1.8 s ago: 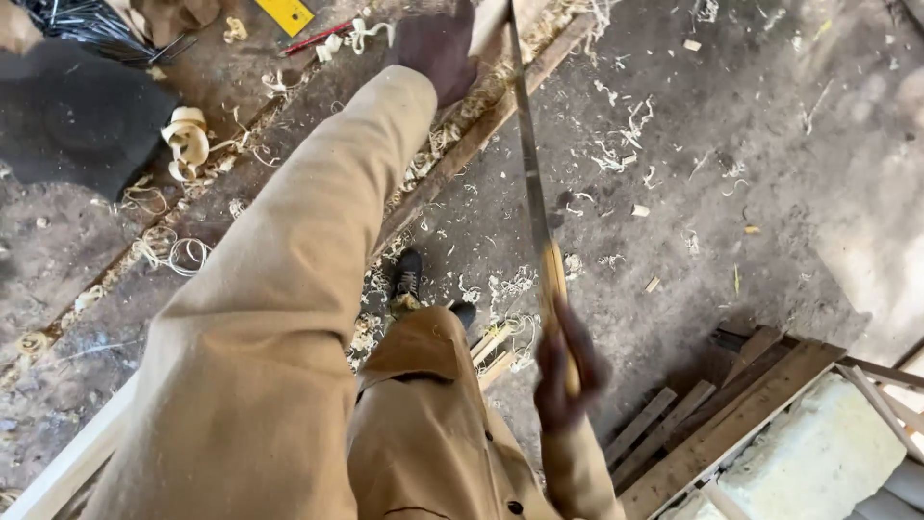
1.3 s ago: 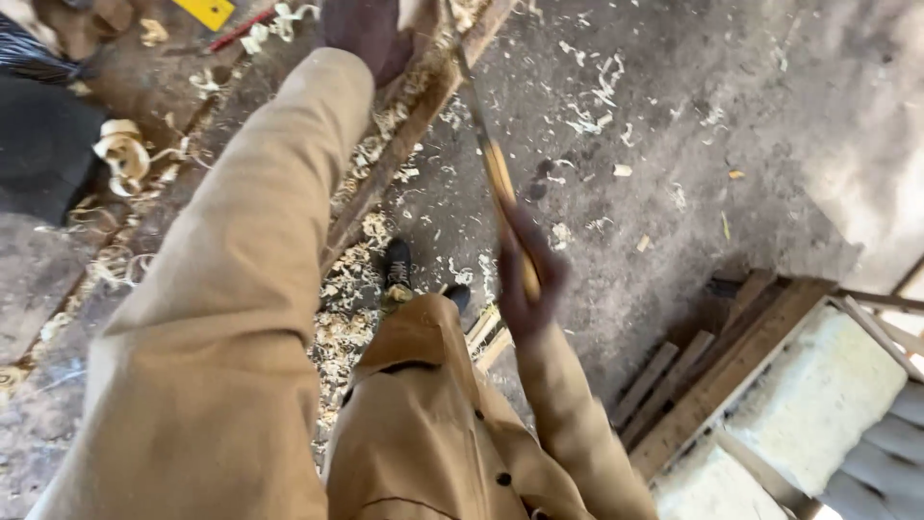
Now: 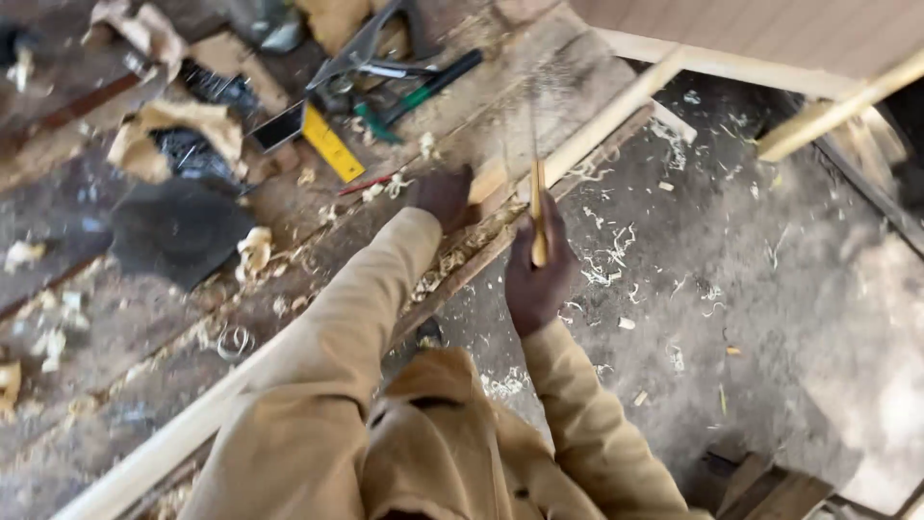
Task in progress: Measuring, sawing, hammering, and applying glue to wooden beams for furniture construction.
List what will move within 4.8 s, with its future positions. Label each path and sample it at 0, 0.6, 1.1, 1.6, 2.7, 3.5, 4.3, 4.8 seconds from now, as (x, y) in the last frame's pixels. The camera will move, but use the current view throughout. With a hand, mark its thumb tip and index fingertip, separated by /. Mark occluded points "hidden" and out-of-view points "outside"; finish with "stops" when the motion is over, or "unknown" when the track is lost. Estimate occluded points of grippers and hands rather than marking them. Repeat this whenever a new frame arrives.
hand saw with wooden handle: (536, 159) (223, 120) stops
long wooden plank: (231, 397) (344, 294) (265, 380) (303, 305) (219, 364) stops
short wooden plank offcut: (614, 116) (614, 116) (588, 120) (586, 150) (390, 294) (99, 393) outside outside
left hand: (478, 211)/(465, 164) (383, 290)/(330, 278) (352, 325)/(298, 317) (415, 252)/(364, 232) (406, 285)/(400, 281) (148, 357)/(175, 354) (340, 269)/(314, 245) (350, 269)/(325, 246)
right hand: (526, 215)/(541, 188) (495, 152)/(482, 137) (535, 156)/(546, 169) (557, 155)/(552, 172) (537, 232)/(525, 202) (405, 107)/(431, 96) (246, 107)/(225, 84) (192, 144)/(189, 117)

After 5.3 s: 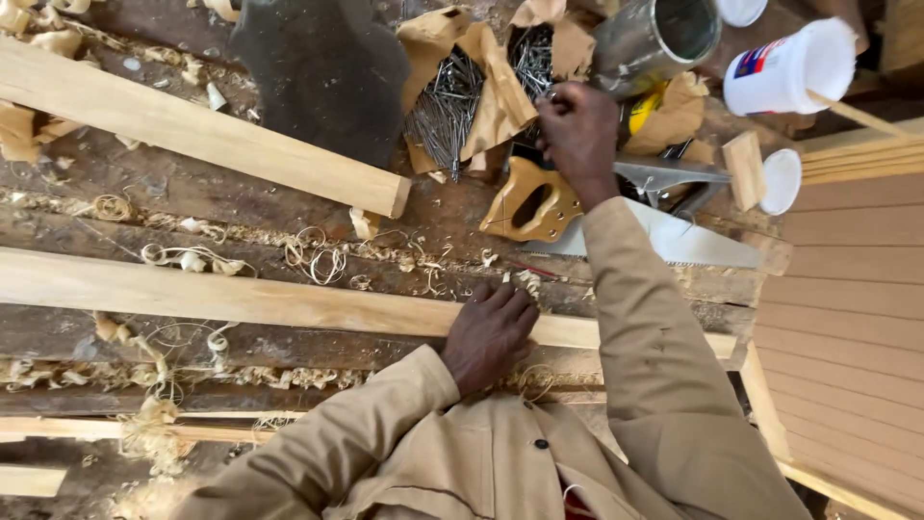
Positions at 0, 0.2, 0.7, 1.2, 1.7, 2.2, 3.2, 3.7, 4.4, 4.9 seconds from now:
hand saw with wooden handle: (635, 228) (635, 228) (635, 228) (635, 228) (635, 228) (635, 228) (608, 228) (589, 132) (420, 139) (420, 139)
handful of nails: (549, 101) (539, 108) (537, 129) (507, 136) (486, 145) (467, 178) (460, 184) (434, 281) (489, 289) (496, 309)
green claw hammer: (615, 247) (615, 247) (615, 247) (615, 247) (615, 247) (615, 247) (615, 247) (615, 247) (614, 249) (642, 274)
left hand: (531, 350)/(527, 320) (552, 314)/(533, 302) (475, 105)/(522, 100) (471, 89)/(513, 78) (461, 91)/(478, 104) (438, 120)/(464, 141) (449, 157)/(470, 172) (433, 242)/(450, 244) (493, 261)/(502, 266) (504, 291)/(511, 290)
right hand: (533, 98)/(539, 98) (547, 94)/(541, 102) (561, 120)/(550, 121) (531, 146)/(536, 143) (515, 179)/(520, 161) (525, 117)/(539, 119) (609, 221)/(622, 208) (596, 85)/(590, 86) (643, 254)/(647, 247) (647, 276)/(655, 279)

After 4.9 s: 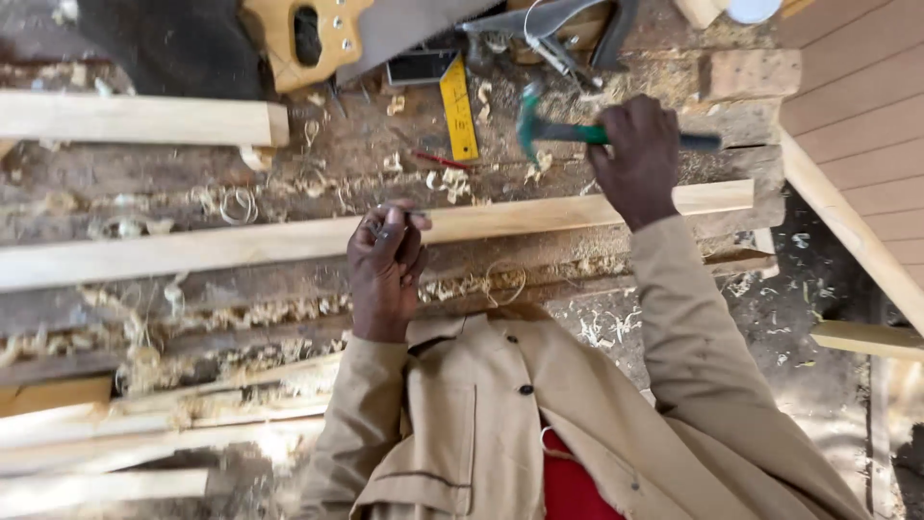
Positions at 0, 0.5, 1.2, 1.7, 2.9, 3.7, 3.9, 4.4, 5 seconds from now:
handful of nails: (390, 231) (460, 219) hidden hidden hidden (558, 218) (545, 217) (544, 234) hidden
green claw hammer: (592, 134) (705, 173) (702, 229) (666, 208) (664, 185) (617, 209) (623, 211) (625, 209) (609, 202)
steel nail: hidden hidden hidden (621, 148) hidden (700, 173) stops
left hand: (388, 210)/(399, 207) (476, 206)/(474, 205) (451, 182)/(450, 185) (570, 136)/(581, 139) (570, 139)/(582, 136) (535, 167)/(558, 187) (518, 172)/(546, 186) (569, 228)/(576, 232) (547, 139)/(549, 140)
right hand: (589, 134)/(595, 133) (685, 188)/(687, 195) (695, 263)/(677, 257) (683, 255)/(663, 264) (666, 231)/(651, 233) (582, 250)/(589, 248) (585, 258)/(594, 250) (585, 252)/(596, 243) (612, 244)/(612, 257)

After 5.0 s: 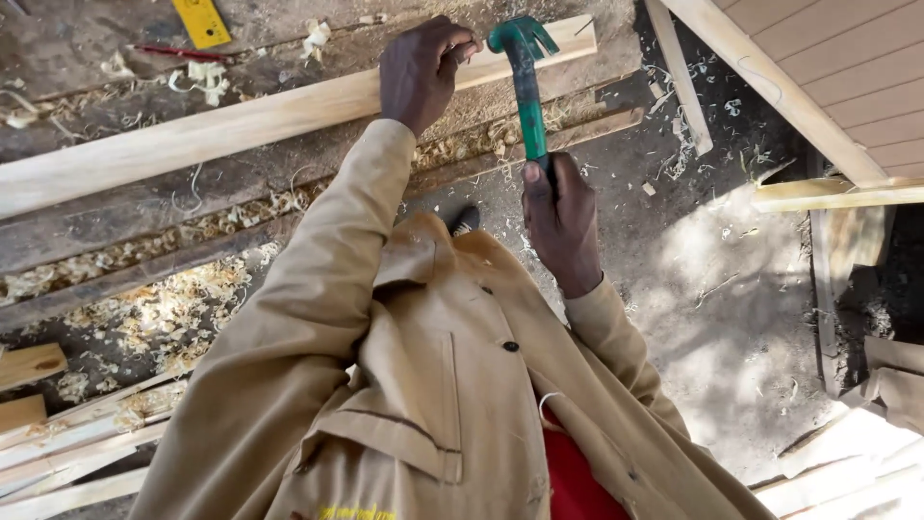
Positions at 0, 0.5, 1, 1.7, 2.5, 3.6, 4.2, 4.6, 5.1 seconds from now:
green claw hammer: (530, 116) (540, 93) (518, 90) (496, 97) (480, 95) (462, 85) (454, 102) (422, 110) (353, 122)
steel nail: (472, 51) (469, 59) (475, 47) (488, 20) stops
steel nail: hidden hidden hidden hidden (350, 65) (342, 47) (303, 66) stops
left hand: (471, 42)/(473, 44) (470, 50)/(477, 55) (460, 53)/(467, 48) (389, 72)/(422, 98) (379, 52)/(380, 50) (398, 56)/(403, 52) (411, 70)/(437, 92) (418, 180)/(419, 172) (287, 83)/(282, 88)
right hand: (530, 166)/(534, 183) (542, 144)/(534, 157) (520, 129)/(520, 150) (468, 159)/(474, 151) (474, 147)/(485, 159) (474, 133)/(491, 157) (435, 155)/(444, 167) (407, 160)/(440, 172) (369, 163)/(391, 175)

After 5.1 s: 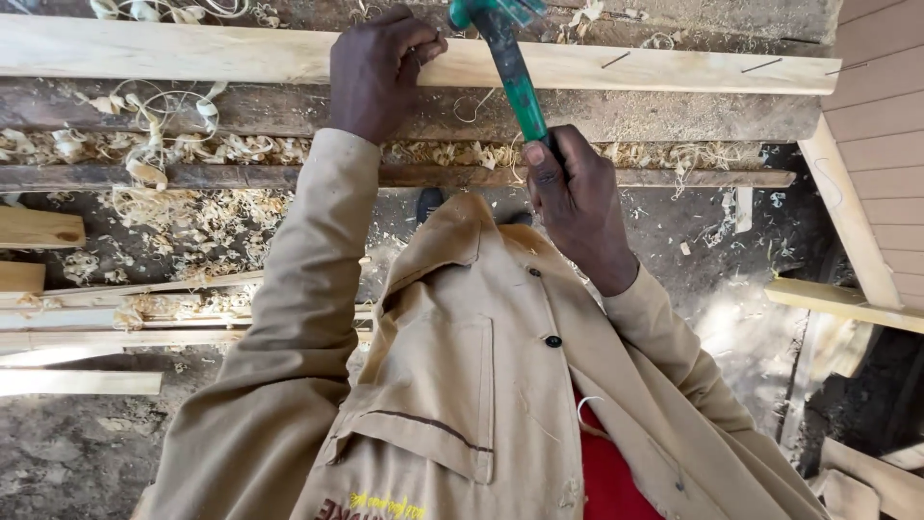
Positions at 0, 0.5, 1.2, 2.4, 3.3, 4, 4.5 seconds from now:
green claw hammer: (521, 98) (571, 79) (529, 102) (505, 93) (499, 85) (473, 72) (542, 62)
steel nail: (437, 46) (434, 29) (597, 38) stops
steel nail: hidden hidden hidden hidden (374, 24) (374, 28) (432, 33)
left hand: (439, 37)/(432, 40) (429, 36)/(433, 42) (506, 123)/(518, 86) (489, 173)/(489, 168) (408, 19)/(408, 19) (406, 22)/(415, 19) (373, 31)/outside
right hand: (528, 144)/(531, 160) (560, 127)/(547, 132) (501, 162)/(506, 156) (490, 160)/(498, 158) (503, 140)/(507, 153) (481, 125)/(493, 146) (543, 109)/(530, 139)

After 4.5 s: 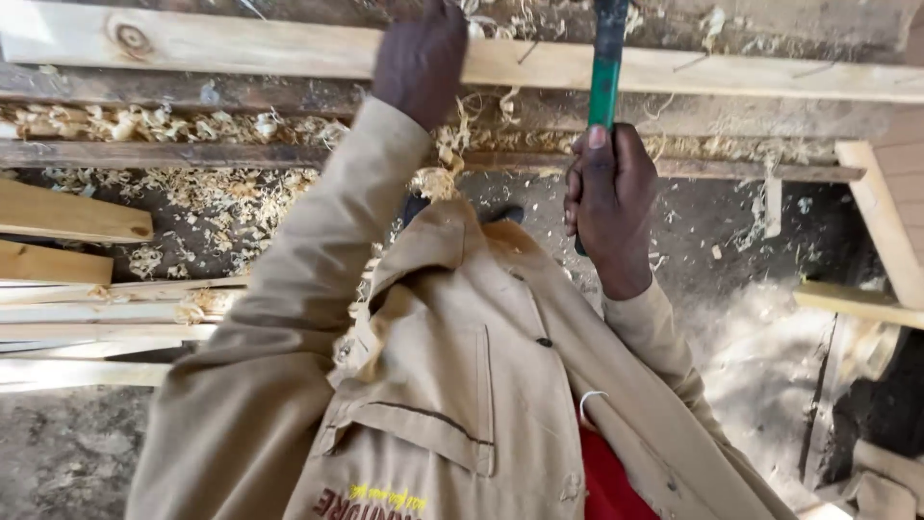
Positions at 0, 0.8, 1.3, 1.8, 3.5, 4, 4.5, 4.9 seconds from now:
green claw hammer: (603, 87) (513, 61) (510, 51) (470, 51) (321, 49) (150, 9) outside outside
left hand: (440, 43)/(450, 13) (387, 4)/outside (384, 5)/(387, 9) unknown
right hand: (600, 129)/(581, 157) (522, 117)/(517, 143) (497, 105)/(486, 112) (478, 98)/(488, 106) (336, 109)/(349, 95) (169, 35)/(220, 53) (163, 20)/(220, 30) (288, 11)/(324, 36)

